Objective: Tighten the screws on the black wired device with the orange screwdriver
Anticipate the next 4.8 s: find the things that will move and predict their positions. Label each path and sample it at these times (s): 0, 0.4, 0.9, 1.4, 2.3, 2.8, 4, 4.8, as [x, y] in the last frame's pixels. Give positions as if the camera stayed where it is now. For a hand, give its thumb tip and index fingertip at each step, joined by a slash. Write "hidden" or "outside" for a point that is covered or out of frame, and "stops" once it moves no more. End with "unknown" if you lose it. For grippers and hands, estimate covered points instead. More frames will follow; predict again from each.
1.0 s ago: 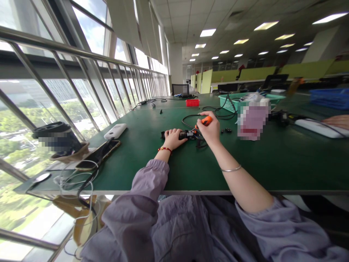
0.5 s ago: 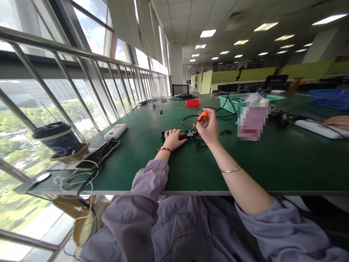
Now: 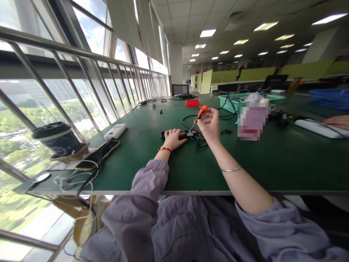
orange screwdriver: [199, 117] [203, 125] [203, 122] [201, 120] [203, 120] [204, 124] [206, 124] [209, 124]
right hand: [198, 120]/[206, 110] [199, 118]/[200, 119] [199, 120]/[202, 114] [197, 121]/[204, 111] [197, 121]/[203, 111] [197, 118]/[202, 117] [202, 119]/[202, 123] [207, 120]/[207, 124]

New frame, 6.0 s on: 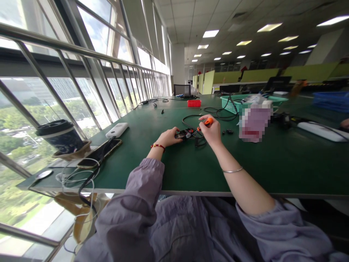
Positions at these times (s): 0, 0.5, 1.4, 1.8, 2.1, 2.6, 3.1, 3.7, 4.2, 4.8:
orange screwdriver: [205, 124] [190, 135] [192, 131] [209, 125] [205, 128] [203, 129] [204, 130] [199, 130] stops
black wired device: [181, 135] [140, 133] [131, 129] [188, 132] [185, 133] stops
left hand: [182, 141]/[180, 133] [146, 136]/[141, 133] [131, 133]/[129, 127] [188, 136]/[190, 129] [176, 130]/[175, 128] [139, 137]/[142, 135] [156, 138]/[160, 140] [185, 135]/[189, 136] [190, 134]/[192, 134] [182, 140]/[181, 140]
right hand: [201, 123]/[199, 121] [183, 132]/[183, 137] [185, 132]/[186, 134] [205, 126]/[206, 121] [201, 133]/[201, 127] [199, 133]/[199, 127] [202, 137]/[200, 127] [196, 139]/[195, 131] stops

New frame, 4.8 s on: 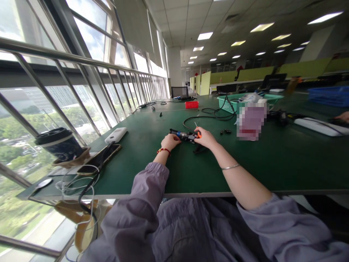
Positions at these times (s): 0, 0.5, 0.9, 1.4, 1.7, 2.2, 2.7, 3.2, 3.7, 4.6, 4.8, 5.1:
orange screwdriver: [198, 132] [198, 132] [198, 131] [202, 127] [205, 119] [209, 123] [206, 126] [204, 126] [203, 128] [204, 127] [198, 124] [202, 129]
left hand: [181, 142]/[180, 142] [185, 142]/[184, 142] [185, 139]/[186, 138] [190, 138]/[191, 138] [191, 139]/[193, 141] [190, 142]/[187, 132] stops
right hand: [195, 140]/[194, 133] [196, 140]/[194, 133] [195, 140]/[194, 134] [195, 132]/[198, 125] [207, 116]/[203, 118] [208, 116]/[208, 124] [203, 120]/[203, 124] [199, 122]/[200, 119] [198, 124]/[198, 121] [197, 121]/[198, 124] [196, 126]/[200, 113] [194, 123]/[197, 122]

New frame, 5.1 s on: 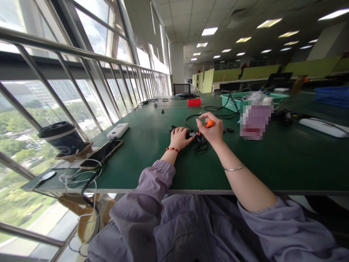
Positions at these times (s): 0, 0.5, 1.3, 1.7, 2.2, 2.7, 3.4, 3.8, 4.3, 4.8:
orange screwdriver: [206, 126] [206, 125] [205, 126] [201, 119] [203, 120] [200, 118] [203, 122] [206, 123] [201, 120] [198, 121]
right hand: [198, 120]/[201, 119] [199, 119]/[202, 117] [198, 122]/[205, 109] [198, 122]/[206, 108] [199, 122]/[205, 108] [198, 122]/[205, 109] [197, 121]/[207, 109] [198, 121]/[207, 108] [196, 121]/[204, 112] [194, 122]/[204, 111]

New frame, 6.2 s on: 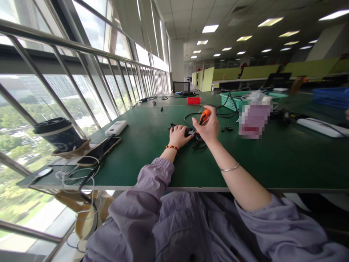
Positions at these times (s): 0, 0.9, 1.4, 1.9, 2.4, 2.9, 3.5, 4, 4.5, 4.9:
right hand: [194, 119]/[203, 108] [196, 119]/[201, 113] [193, 119]/[197, 122] [198, 115]/[199, 123] [195, 117]/[197, 125] [194, 120]/[200, 113] [195, 120]/[195, 119] [195, 119]/[196, 119] [194, 120]/[197, 115] [196, 119]/[198, 119]

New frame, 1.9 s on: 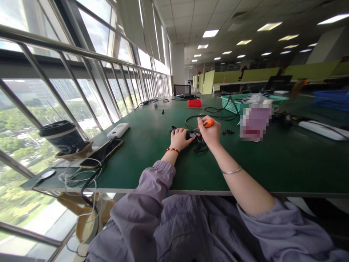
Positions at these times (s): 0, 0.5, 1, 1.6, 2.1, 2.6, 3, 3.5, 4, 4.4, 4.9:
right hand: [199, 118]/[200, 126] [197, 120]/[198, 128] [195, 123]/[201, 116] [196, 123]/[196, 122] [196, 122]/[197, 122] [196, 123]/[198, 118] [197, 122]/[199, 122] stops

